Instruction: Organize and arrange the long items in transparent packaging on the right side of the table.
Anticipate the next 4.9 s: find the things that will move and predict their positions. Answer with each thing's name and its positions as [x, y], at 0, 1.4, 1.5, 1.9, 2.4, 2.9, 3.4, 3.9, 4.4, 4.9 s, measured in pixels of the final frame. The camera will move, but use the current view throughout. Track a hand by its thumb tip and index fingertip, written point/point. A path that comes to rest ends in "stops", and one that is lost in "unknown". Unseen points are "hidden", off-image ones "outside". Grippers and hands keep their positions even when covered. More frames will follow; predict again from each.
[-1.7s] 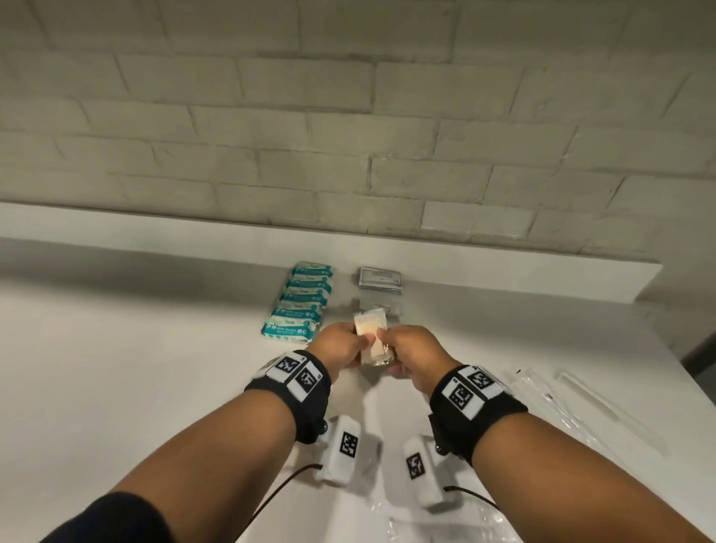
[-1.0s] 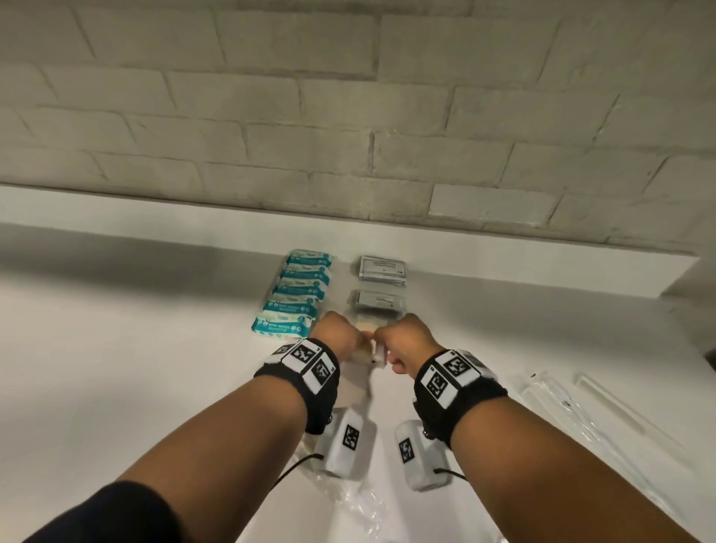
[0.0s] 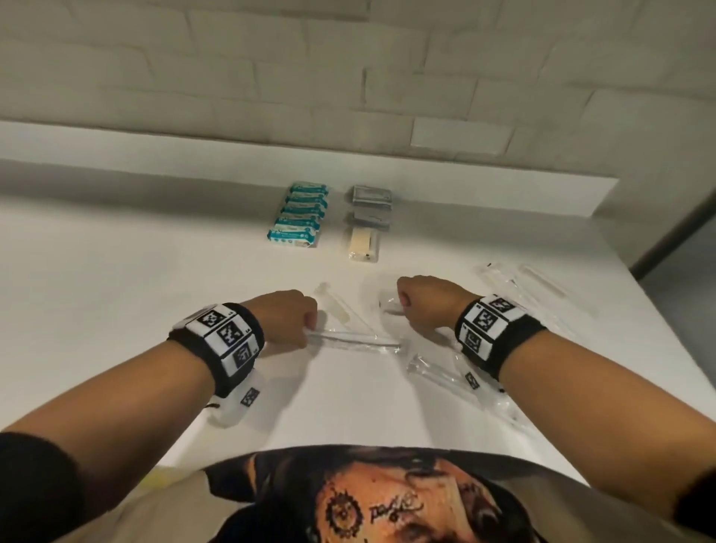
wrapped white toothbrush: [352, 339] [549, 258] [563, 257] [530, 286] [493, 278] [452, 247] [465, 274] [476, 270] [458, 265] [434, 218]
wrapped white toothbrush: [394, 303] [553, 379] [560, 364] [541, 304] [503, 286] [496, 233] [491, 228] [498, 235] [491, 246] [445, 218]
wrapped white toothbrush: [459, 386] [551, 387] [560, 373] [552, 307] [523, 287] [517, 226] [529, 226] stops
wrapped white toothbrush: [512, 291] [512, 291] [512, 291] [516, 275] [520, 253] [526, 228] [544, 224] stops
left hand: [304, 341]/[311, 326] [527, 281]/[504, 280] [540, 278]/[519, 279] [511, 304]/[491, 303] [483, 309]/[468, 314] [450, 252]/[431, 258] [453, 272]/[464, 272] [451, 272]/[442, 265] [456, 303]/[457, 273] [436, 257]/[434, 241]
right hand: [407, 308]/[406, 303] [591, 393]/[579, 375] [603, 380]/[585, 362] [564, 321]/[559, 318] [537, 311]/[526, 310] [503, 238]/[521, 222] [507, 256]/[494, 251] [535, 266]/[507, 251] [514, 272]/[497, 253] [451, 250]/[449, 243]

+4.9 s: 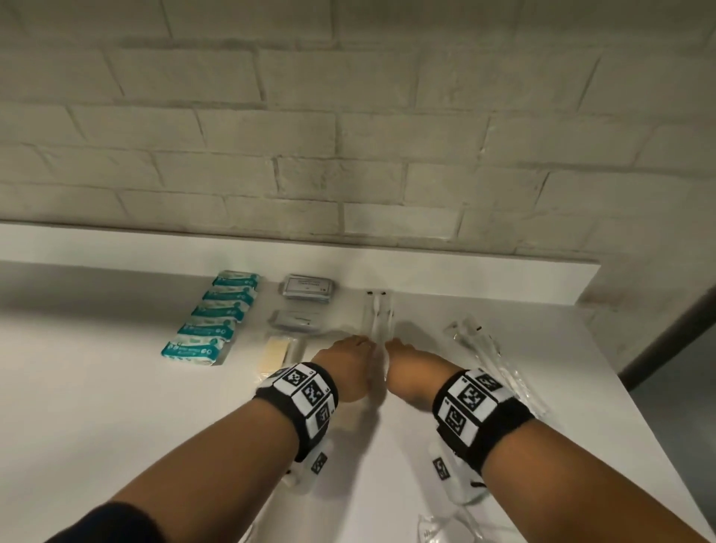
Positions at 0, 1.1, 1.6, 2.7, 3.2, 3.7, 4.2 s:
wrapped white toothbrush: [481, 356] [481, 356] [416, 338] [401, 316] stops
wrapped white toothbrush: [498, 360] hidden hidden [485, 359] [467, 274] [425, 335] [416, 319]
wrapped white toothbrush: [511, 372] [511, 372] [511, 372] [511, 372] [511, 372] [465, 337] [439, 318]
left hand: [368, 382]/[372, 354] [399, 385]/[398, 339] [398, 392]/[397, 339] [410, 375]/[413, 338] stops
right hand: [388, 372]/[391, 357] [457, 324]/[456, 328] [415, 365]/[422, 336] [489, 381]/[504, 366] [447, 284]/[454, 286] [430, 355]/[428, 347] [449, 340]/[453, 332]

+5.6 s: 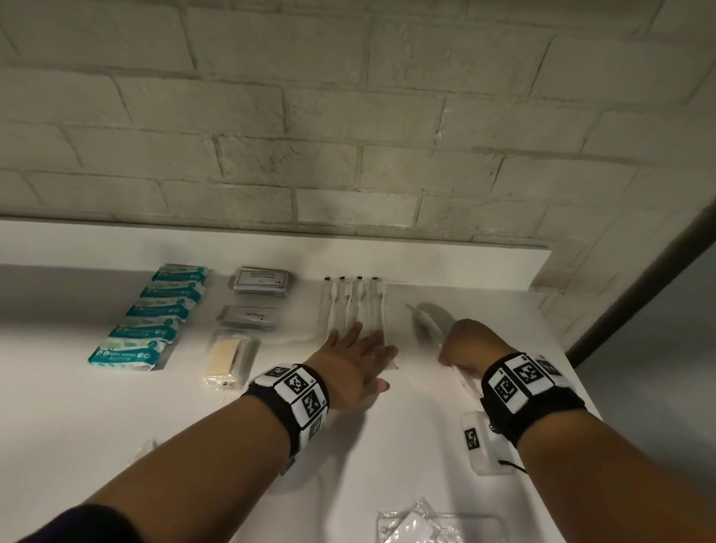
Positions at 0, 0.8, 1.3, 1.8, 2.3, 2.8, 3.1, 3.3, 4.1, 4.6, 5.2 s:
wrapped white toothbrush: [434, 330] [396, 318] [393, 320] [392, 322] [396, 315] stops
wrapped white comb: [409, 525] [409, 525] [409, 525] [409, 525] [409, 525] [409, 525] [377, 523] [357, 498] [216, 501] [306, 482] [469, 425]
wrapped white comb: [464, 526] [464, 526] [464, 526] [464, 526] [464, 526] [464, 526] [422, 510] [428, 499] [404, 524] [410, 516] [510, 443]
wrapped white comb: outside outside outside outside outside outside outside outside [428, 542] outside [511, 499]
wrapped white comb: hidden hidden hidden hidden hidden hidden hidden hidden hidden [269, 522] [488, 517]
wrapped white comb: [147, 450] [147, 450] [147, 450] [147, 450] [147, 450] [147, 450] [147, 450] [147, 450] [198, 525] [262, 529] [475, 516]
left hand: [386, 382]/[395, 344] [390, 384]/[394, 339] [389, 381]/[390, 337] [388, 381]/[388, 338] [390, 380]/[390, 333] outside/[389, 538] [367, 542]/[358, 530] [344, 539]/[343, 529] [217, 541]/[194, 500] [306, 522]/[306, 473] [493, 383]/[491, 385]
right hand: [446, 359]/[457, 349] [410, 340]/[425, 327] [392, 342]/[396, 315] [409, 368]/[402, 313] [424, 382]/[425, 308] [454, 494]/[443, 434] outside/[454, 511] [475, 537]/[473, 517] outside/[432, 534] outside/[434, 524] [522, 390]/[515, 372]

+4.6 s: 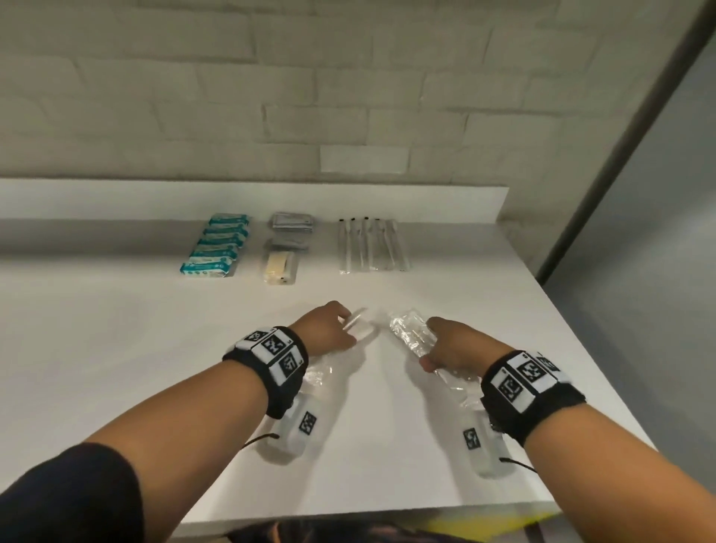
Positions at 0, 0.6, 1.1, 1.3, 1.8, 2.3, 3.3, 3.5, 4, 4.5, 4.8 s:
wrapped white comb: [347, 327] [453, 284] [474, 239] [451, 253] [435, 242] [427, 243] [433, 236] stops
wrapped white comb: [416, 336] [477, 288] [495, 249] [470, 263] [457, 257] [448, 257] [449, 242] stops
wrapped white comb: [450, 375] [482, 334] [482, 334] [482, 334] [482, 334] [482, 334] [481, 316] [491, 282] [480, 253] [470, 247] [476, 237]
wrapped white comb: [319, 369] [467, 347] stops
wrapped white comb: [314, 375] [464, 344] stops
left hand: [351, 339]/[346, 320] [465, 250]/[464, 257] [465, 231]/[479, 240] [449, 275]/[457, 265] [447, 276]/[436, 262] [431, 268]/[425, 262] [442, 273]/[431, 254] [443, 264]/[434, 249] [452, 264]/[448, 264] stops
right hand: [430, 364]/[432, 338] [482, 251]/[478, 244] [503, 245]/[504, 243] [491, 275]/[486, 272] [465, 277]/[456, 254] [456, 270]/[448, 250] [457, 321]/[452, 312] [467, 285]/[475, 277] [476, 271]/[467, 251] [465, 265]/[464, 248] [469, 258]/[472, 250]

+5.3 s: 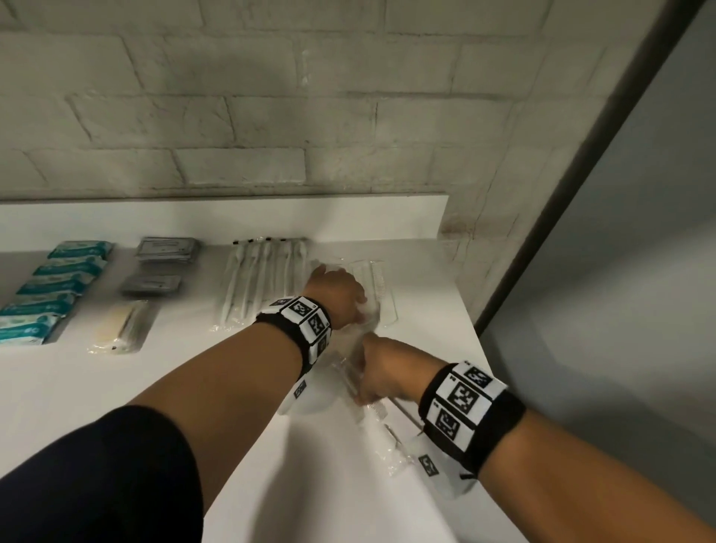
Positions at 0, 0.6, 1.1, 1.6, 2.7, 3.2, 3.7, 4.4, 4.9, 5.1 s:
wrapped white comb: [367, 386] [417, 318] [408, 296] [411, 285] [411, 285] [411, 285] [411, 285] [406, 284] [405, 278] [402, 272]
wrapped white comb: [383, 439] [383, 439] [383, 439] [383, 439] [440, 297] [444, 296] [443, 296] [432, 277] stops
left hand: [366, 313]/[367, 296] [362, 309]/[366, 297] [391, 315]/[387, 300] [368, 302]/[389, 298] [393, 308]/[396, 289] [418, 311]/[407, 291] [416, 303]/[411, 280] [392, 310]/[383, 293] [364, 310]/[363, 287] [363, 310]/[362, 287]
right hand: [361, 394]/[365, 366] [420, 330]/[412, 297] [414, 310]/[410, 275] [358, 377]/[381, 368] [443, 311]/[431, 282] [439, 299]/[433, 283] [443, 302]/[433, 279] [418, 314]/[410, 303] [403, 316]/[383, 299] [408, 311]/[381, 296]

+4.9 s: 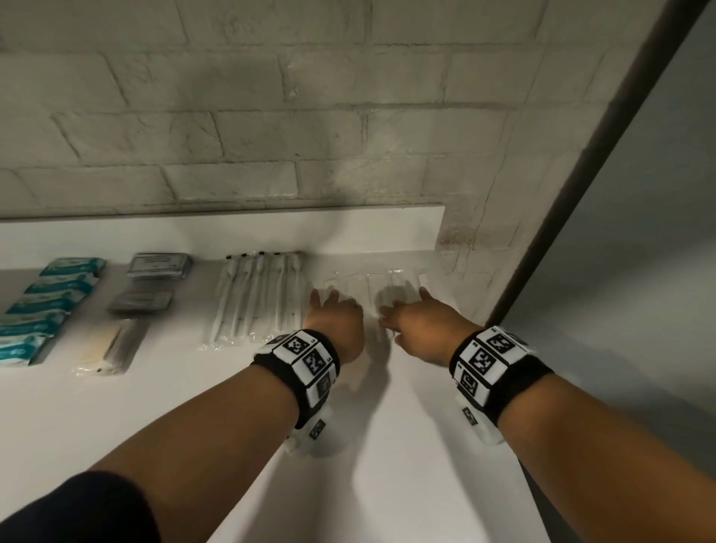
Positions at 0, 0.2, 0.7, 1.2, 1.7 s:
left hand: [359, 326]/[358, 302] [357, 327]/[357, 303] [331, 332]/[331, 300] [344, 333]/[353, 298] [378, 345]/[389, 313]
right hand: [398, 333]/[378, 315] [403, 328]/[376, 311] [372, 337]/[354, 312] [397, 329]/[378, 310] [427, 330]/[408, 314]

